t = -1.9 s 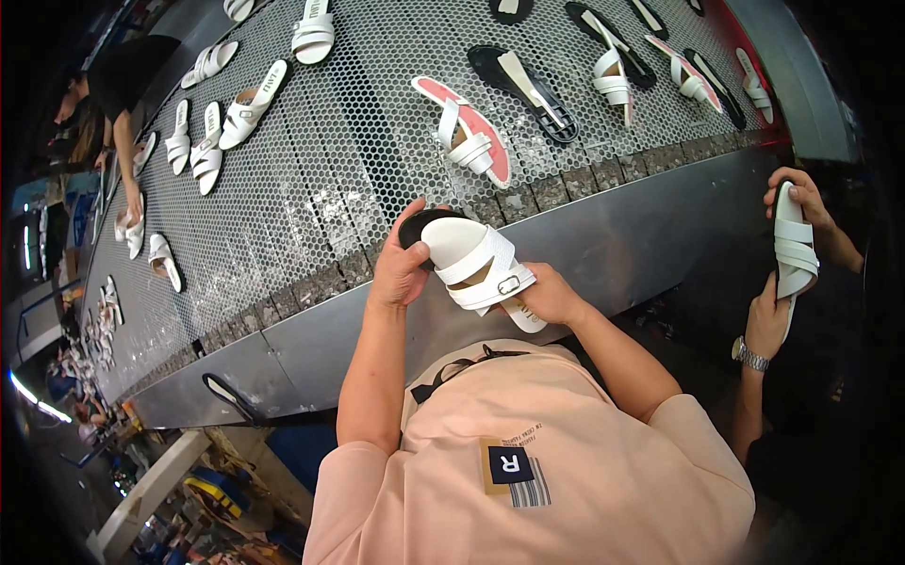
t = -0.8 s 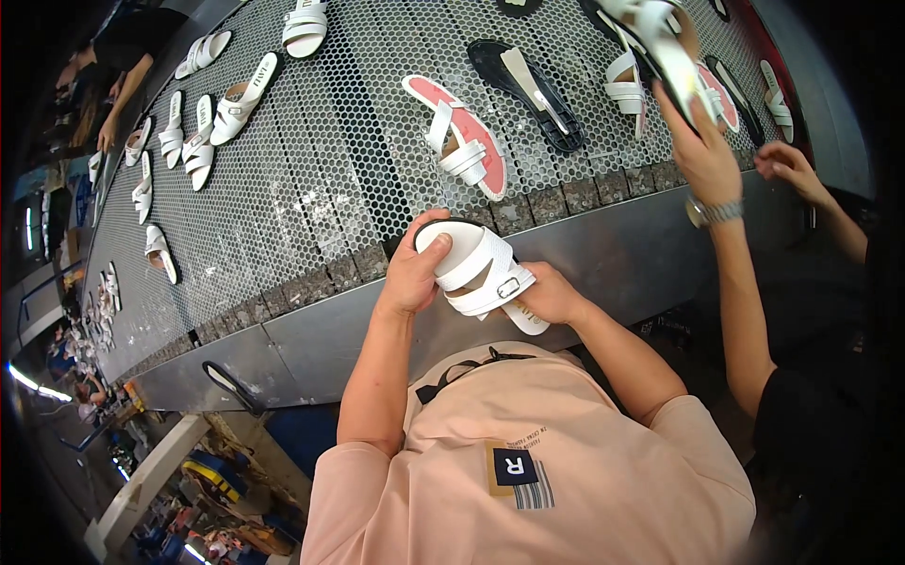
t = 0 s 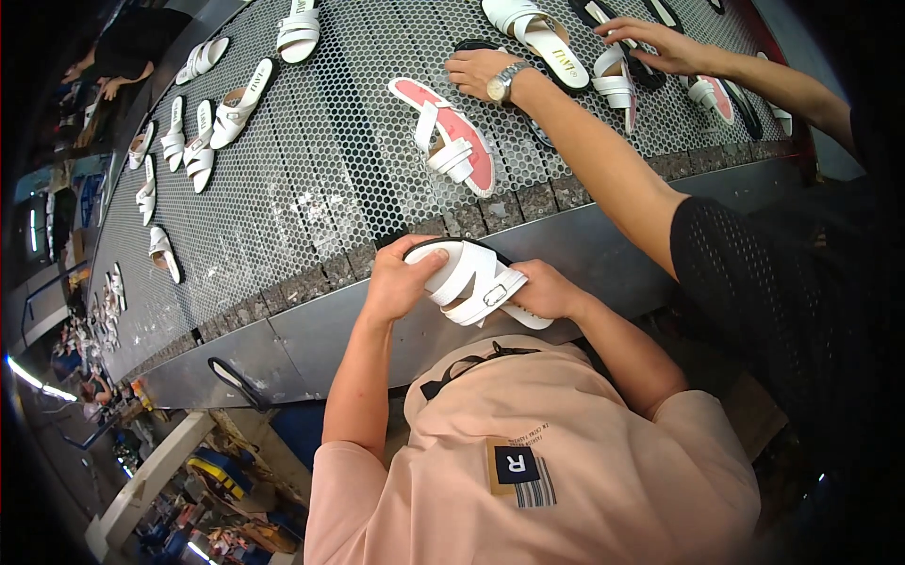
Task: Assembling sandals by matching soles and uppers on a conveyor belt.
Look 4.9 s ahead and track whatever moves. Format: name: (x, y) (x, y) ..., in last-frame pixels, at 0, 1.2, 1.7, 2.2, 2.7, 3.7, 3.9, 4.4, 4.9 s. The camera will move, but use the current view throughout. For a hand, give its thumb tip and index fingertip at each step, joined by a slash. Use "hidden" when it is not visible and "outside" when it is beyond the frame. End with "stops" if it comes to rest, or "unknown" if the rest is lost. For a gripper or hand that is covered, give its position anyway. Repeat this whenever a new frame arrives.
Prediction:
white strapped sandal upper: (475, 282) (519, 276) (526, 265) (540, 260) (576, 265) (619, 276) (627, 272) (633, 252) (644, 231)
black sandal sole: (474, 249) (526, 257) (533, 251) (580, 251) (603, 257) (621, 274) (628, 277) (637, 256) (649, 234)
left hand: (444, 254)/(440, 245) (455, 269)/(456, 269) (511, 294)/(504, 250) (544, 286)/(561, 245) (550, 291)/(564, 247) (587, 278)/(590, 227) (601, 258)/(586, 236) (612, 223)/(594, 215) (607, 192)/(585, 184)
right hand: (499, 291)/(499, 289) (538, 278)/(541, 272) (553, 274)/(559, 277) (574, 281)/(570, 233) (581, 295)/(572, 244) (612, 260)/(596, 238) (625, 238)/(606, 219) (631, 210)/(612, 199) (604, 238)/(596, 247)

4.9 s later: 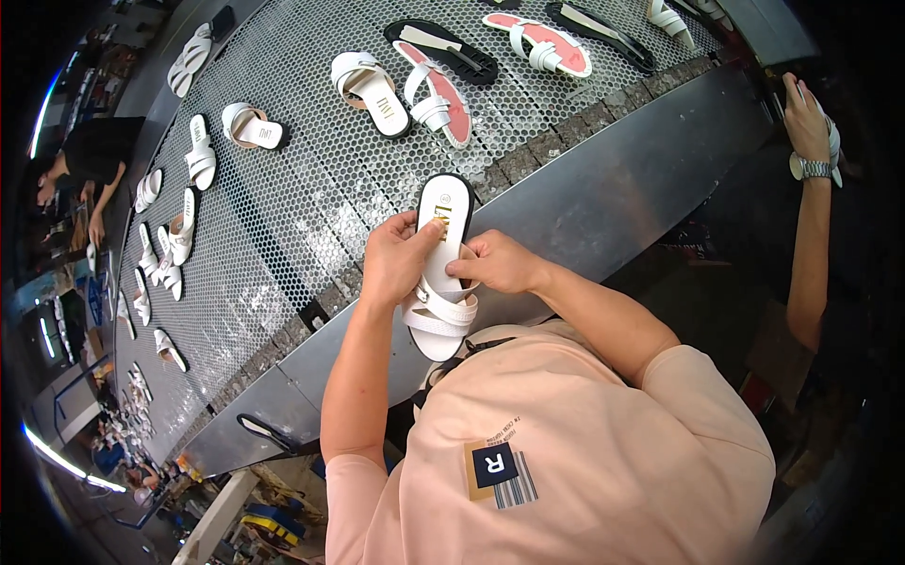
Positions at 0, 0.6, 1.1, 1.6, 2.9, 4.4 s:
white strapped sandal upper: (441, 268) (464, 246) (480, 241) (385, 190) (286, 49) (286, 49)
black sandal sole: (451, 268) (473, 247) (487, 240) (390, 192) (287, 54) (287, 54)
white strapped sandal upper: (433, 95) (433, 95) (433, 95) (433, 95) (417, 192) (544, 207)
black sandal sole: (444, 49) (444, 49) (444, 49) (444, 49) (510, 198) (496, 173)
left hand: (436, 226)/(427, 221) (449, 294)/(446, 277) (467, 287)/(463, 274) (387, 225)/(385, 211) (380, 237)/(368, 219) (482, 176)/(474, 155)
right hand: (450, 268)/(450, 277) (468, 253)/(458, 249) (479, 251)/(466, 241) (509, 211)/(502, 200) (548, 260)/(548, 223) (558, 232)/(550, 230)

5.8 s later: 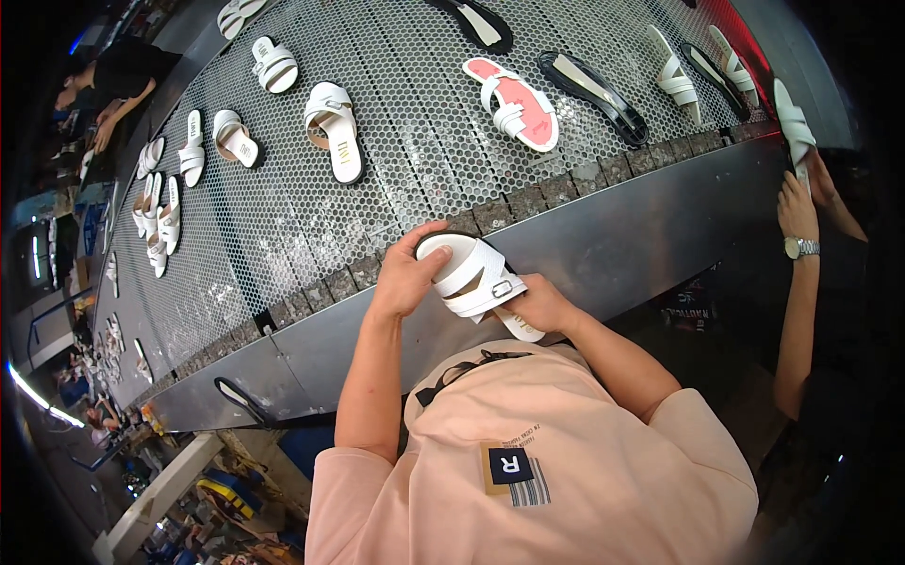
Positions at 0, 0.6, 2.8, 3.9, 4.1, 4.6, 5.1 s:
white strapped sandal upper: (478, 282) (487, 293) (515, 255) (550, 267) (554, 266) (570, 260) (596, 264)
black sandal sole: (464, 242) (487, 265) (552, 247) (583, 260) (586, 258) (595, 252) (603, 261)
left hand: (446, 245)/(444, 227) (451, 266)/(447, 253) (550, 280)/(566, 244) (574, 292)/(582, 248) (578, 290)/(586, 247) (602, 287)/(612, 240) (628, 238)/(611, 227)
right hand: (494, 301)/(490, 295) (504, 304)/(500, 296) (569, 274)/(574, 240) (599, 294)/(584, 245) (603, 294)/(586, 242) (616, 257)/(601, 232) (642, 225)/(622, 204)

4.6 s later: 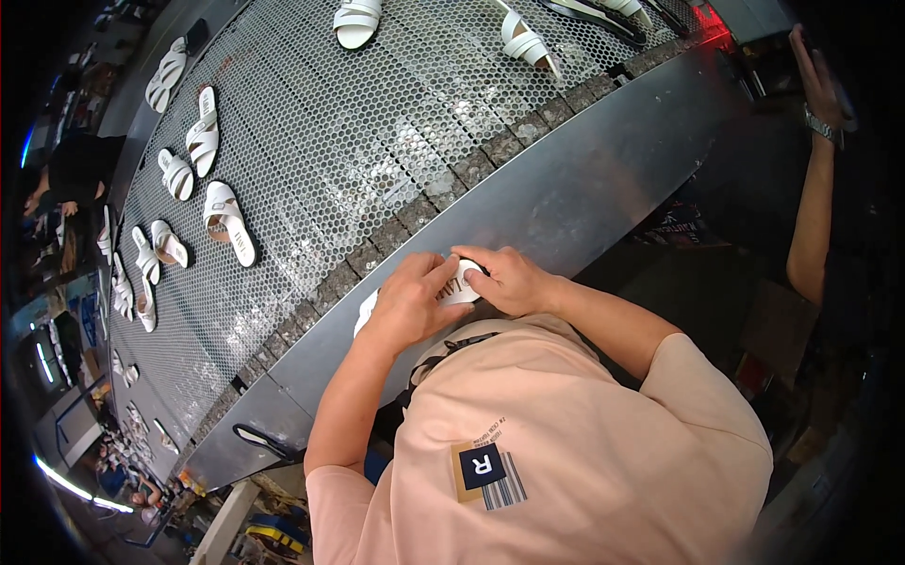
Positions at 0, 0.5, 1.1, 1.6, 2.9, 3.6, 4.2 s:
white strapped sandal upper: (421, 294) (437, 295) (443, 280) (437, 273) (456, 218) (458, 202) (465, 201)
black sandal sole: (447, 277) (445, 290) (452, 282) (449, 270) (460, 214) (459, 196) (465, 196)
left hand: (462, 309)/(459, 262) (471, 258)/(462, 246) (466, 229)/(456, 222) (454, 240)/(441, 237) (468, 261)/(462, 245) (481, 243)/(467, 227) (477, 234)/(470, 218)
right hand: (472, 275)/(457, 251) (483, 240)/(465, 221) (476, 193)/(461, 196) (460, 246)/(458, 252) (526, 218)/(500, 229) (503, 254)/(493, 244) (503, 255)/(490, 249)

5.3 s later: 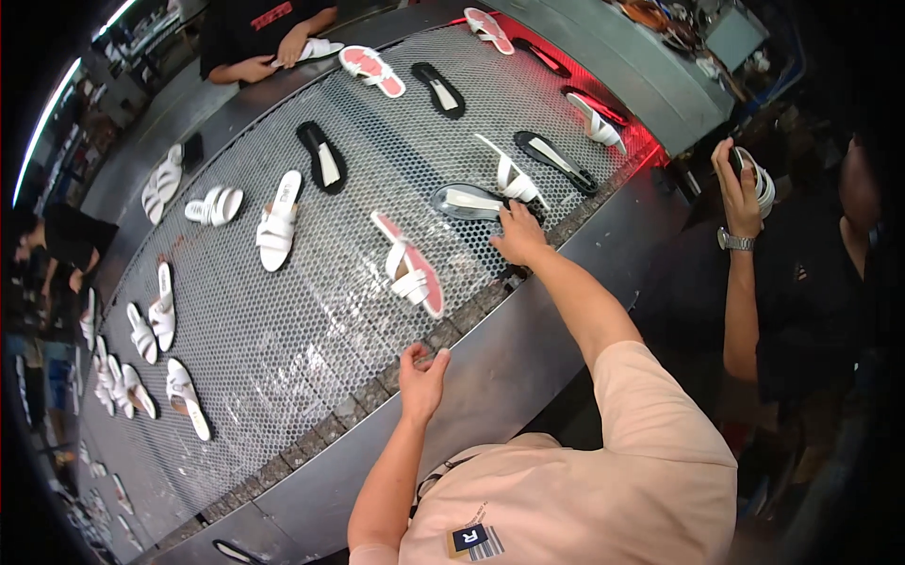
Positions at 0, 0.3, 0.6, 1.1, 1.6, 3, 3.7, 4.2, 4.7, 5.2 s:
white strapped sandal upper: (409, 264) (395, 269) (397, 322) (523, 354) (572, 297) (529, 307) (538, 306) (549, 305) (558, 302) (560, 281)
black sandal sole: (485, 206) (478, 231) (501, 329) (482, 346) (491, 357) (480, 297) (493, 297) (520, 302) (531, 302) (528, 279)
left hand: (442, 355)/(419, 348) (418, 316)/(419, 318) (351, 365)/(339, 353) (447, 367)/(448, 363) (452, 333)/(440, 337) (482, 296)/(469, 286) (480, 297)/(475, 291) (510, 305)/(497, 301) (517, 304)/(508, 300) (516, 287)/(498, 276)
right hand: (491, 240)/(503, 208) (486, 257)/(492, 233) (514, 359)/(508, 326) (549, 348)/(523, 331) (580, 310)/(569, 307) (537, 333)/(528, 337) (545, 332)/(534, 332) (547, 330)/(538, 333) (555, 323)/(547, 328) (561, 304)/(551, 307)

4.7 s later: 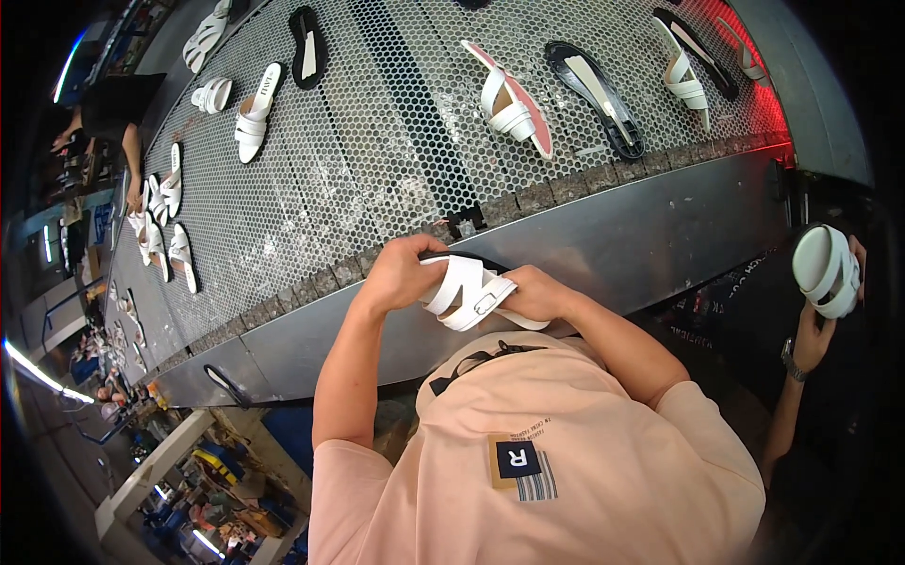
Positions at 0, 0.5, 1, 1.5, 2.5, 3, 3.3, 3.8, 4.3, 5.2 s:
white strapped sandal upper: (475, 292) (491, 267) (506, 252) (513, 259) (522, 266) (539, 266) (548, 268) (559, 268) (587, 275) (599, 245)
black sandal sole: (478, 263) (485, 236) (498, 237) (501, 228) (558, 258) (572, 259) (579, 262) (589, 268) (593, 268) (606, 246)
left hand: (446, 264)/(442, 254) (449, 246)/(443, 222) (453, 250)/(456, 254) (446, 226)/(453, 228) (552, 291)/(570, 254) (562, 288)/(578, 246) (569, 292)/(582, 252) (582, 291)/(594, 252) (615, 276)/(616, 226) (626, 211)/(599, 199)
right hand: (493, 299)/(490, 296) (511, 282)/(505, 276) (526, 267)/(519, 263) (531, 270)/(525, 265) (569, 287)/(570, 249) (585, 291)/(578, 240) (591, 294)/(583, 248) (599, 290)/(591, 245) (626, 255)/(610, 232) (623, 219)/(606, 223)

